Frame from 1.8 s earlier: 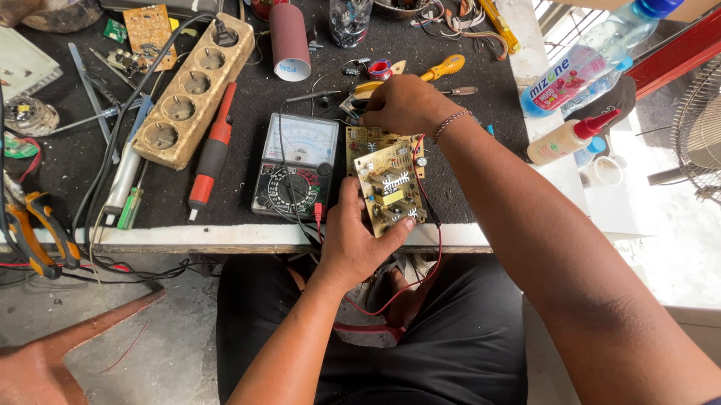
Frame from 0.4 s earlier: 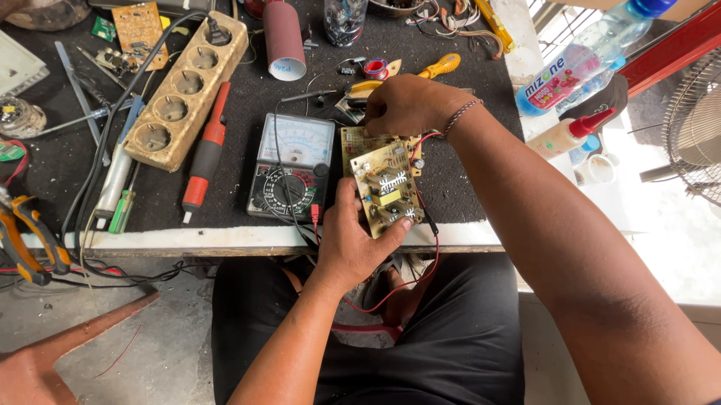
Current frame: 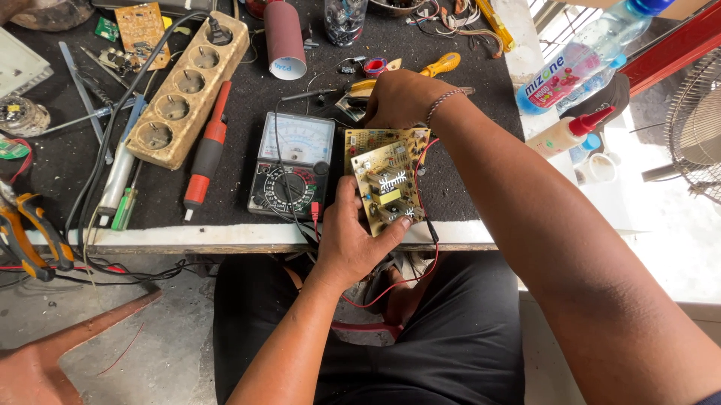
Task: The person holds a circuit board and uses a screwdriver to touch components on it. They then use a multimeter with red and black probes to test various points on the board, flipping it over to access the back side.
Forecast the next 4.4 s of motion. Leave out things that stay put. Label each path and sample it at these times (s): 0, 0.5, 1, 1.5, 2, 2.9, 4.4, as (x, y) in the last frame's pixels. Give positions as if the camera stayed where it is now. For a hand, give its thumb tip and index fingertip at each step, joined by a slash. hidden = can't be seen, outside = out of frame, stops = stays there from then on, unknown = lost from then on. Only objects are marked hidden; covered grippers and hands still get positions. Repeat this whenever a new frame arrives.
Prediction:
translucent purple tester screwdriver: hidden (354, 119) (539, 74) (513, 197) (479, 224) (468, 235) (481, 224)
left hand: (406, 221)/(375, 187) (407, 221)/(380, 181) (407, 219)/(380, 175) (411, 213)/(379, 178) (411, 211)/(378, 173) stops
right hand: (364, 127)/(367, 125) (366, 116)/(359, 111) (541, 83)/(531, 74) (507, 187)/(484, 182) (444, 211)/(450, 196) (428, 215)/(433, 206) (447, 213)/(444, 205)

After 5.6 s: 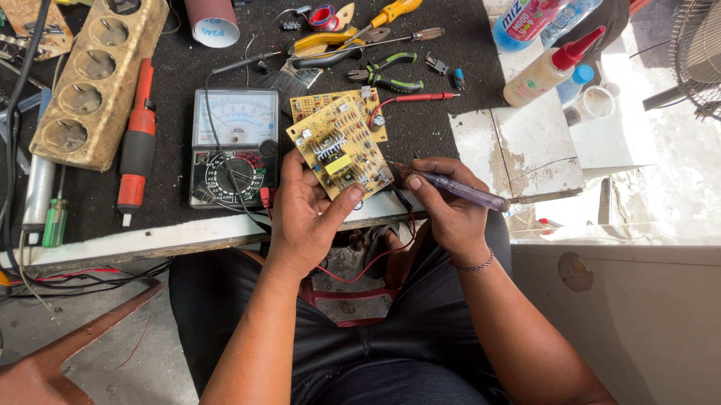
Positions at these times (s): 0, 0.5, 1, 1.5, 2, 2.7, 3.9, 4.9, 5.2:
yellow circuit board with heatsinks and green underside: (340, 152) (340, 154) (340, 153) (340, 152) (341, 153) (342, 153) (358, 163) (350, 174) (343, 180)
translucent purple tester screwdriver: (454, 188) (447, 188) (444, 189) (437, 200) (437, 201) (435, 202) (456, 164) (455, 182) (451, 182)
left hand: (361, 187)/(326, 144) (364, 187)/(329, 145) (364, 187)/(329, 146) (365, 186)/(328, 146) (367, 185)/(330, 145) (366, 184)/(331, 145) (373, 208)/(331, 137) (357, 212)/(321, 165) (336, 221)/(298, 176)
right hand: (416, 177)/(423, 163) (401, 181)/(405, 172) (397, 179)/(403, 172) (391, 183)/(394, 175) (391, 184)/(392, 178) (389, 185)/(391, 178) (387, 173)/(418, 110) (387, 177)/(418, 137) (408, 178)/(417, 133)

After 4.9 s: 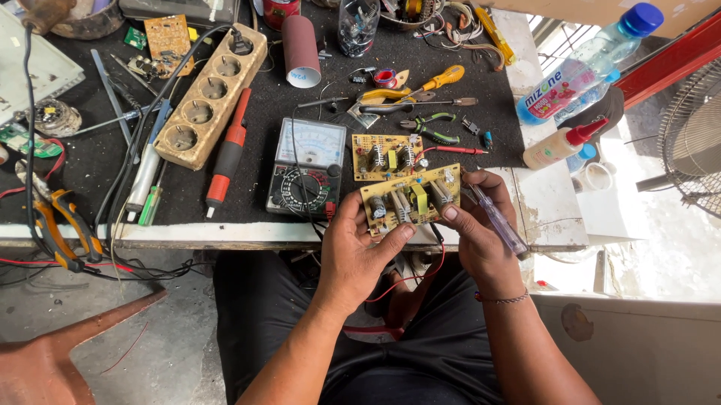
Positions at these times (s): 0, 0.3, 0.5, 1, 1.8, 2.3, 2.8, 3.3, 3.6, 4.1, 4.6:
yellow circuit board with heatsinks and green underside: (411, 199) (411, 202) (417, 209) (422, 202) (418, 194) (421, 201) (396, 186) (393, 202) (403, 195) stops
translucent purple tester screwdriver: (496, 217) (494, 215) (504, 220) (513, 222) (504, 221) (502, 225) (498, 217) (471, 231) (475, 229) (471, 236) (471, 245)
left hand: (419, 229)/(387, 190) (402, 233)/(383, 193) (400, 231)/(416, 229) (382, 208)/(385, 164) (384, 212)/(391, 141) (415, 230)/(400, 167) (410, 208)/(370, 163) (412, 203)/(373, 159) (383, 189)/(378, 170) (377, 188)/(355, 156) (379, 184)/(385, 173)
right hand: (441, 206)/(467, 179) (463, 207)/(467, 175) (475, 210)/(461, 184) (457, 215)/(472, 190) (455, 214)/(470, 190) (471, 198)/(455, 193) (466, 193)/(457, 174) (418, 233)/(440, 188) (425, 227)/(450, 186) (417, 236)/(450, 198) (417, 237)/(455, 202)

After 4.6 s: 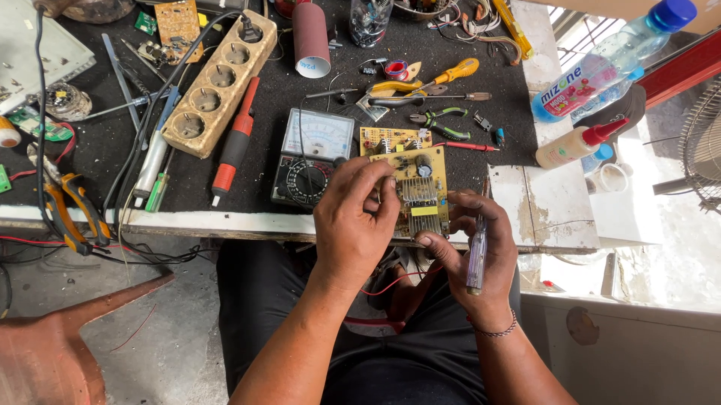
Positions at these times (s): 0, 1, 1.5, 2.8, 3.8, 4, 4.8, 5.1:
yellow circuit board with heatsinks and green underside: (410, 192) (409, 193) (411, 189) (393, 198) (393, 164) stops
translucent purple tester screwdriver: (478, 245) (483, 244) (481, 237) (446, 113) stops
red multimeter probe: (471, 146) (471, 146) (471, 146) hidden (518, 136) (499, 154) (487, 158) (484, 158)
black multimeter probe: (331, 92) (331, 92) (331, 92) (331, 92) (331, 92) (331, 92) (340, 90) (295, 81)
left hand: (386, 179)/(392, 168) (387, 192)/(358, 153) (390, 193)/(372, 155) (376, 190)/(385, 161) (380, 141)/(379, 112) (339, 122)/(342, 93) (325, 94)/(317, 97) (294, 98)/(297, 71)
right hand: (422, 234)/(463, 200) (426, 231)/(464, 201) (427, 227)/(464, 197) (450, 143)/(449, 130) (509, 154)/(510, 146) (498, 176)/(509, 170) (479, 183)/(482, 167) (478, 184)/(480, 171)

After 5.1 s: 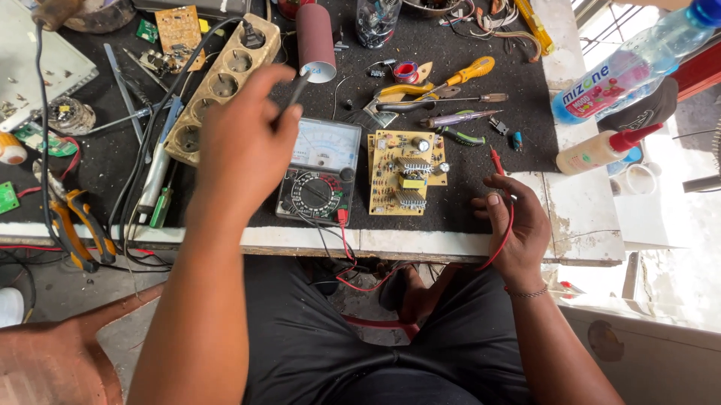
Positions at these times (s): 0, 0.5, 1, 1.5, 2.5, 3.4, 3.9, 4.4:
red multimeter probe: (499, 168) (498, 164) (497, 165) (497, 165) (487, 166) (451, 186) (445, 185) (445, 184)
black multimeter probe: (295, 93) (266, 216) (352, 185) (354, 187) (353, 183) (358, 186) stops
left hand: (295, 111)/(297, 82) (267, 217)/(270, 204) (350, 196)/(349, 187) (353, 195)/(349, 190) (352, 190)/(349, 183) (365, 188)/(362, 178) stops
right hand: (492, 195)/(494, 180) (482, 194)/(490, 179) (478, 194)/(489, 178) (481, 193)/(488, 177) (485, 194)/(485, 179) (464, 195)/(460, 185) stops

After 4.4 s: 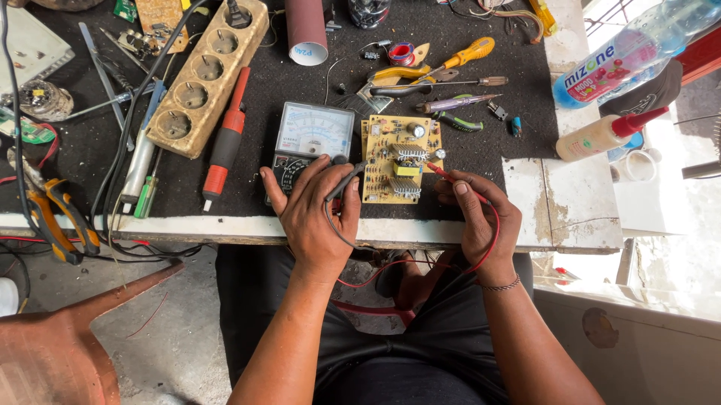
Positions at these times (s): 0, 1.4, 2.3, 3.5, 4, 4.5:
red multimeter probe: (442, 172) (442, 172) (442, 173) (439, 187) stops
right hand: (458, 183)/(453, 174) (457, 183)/(452, 174) (457, 184)/(452, 174) (447, 208)/(442, 187) stops

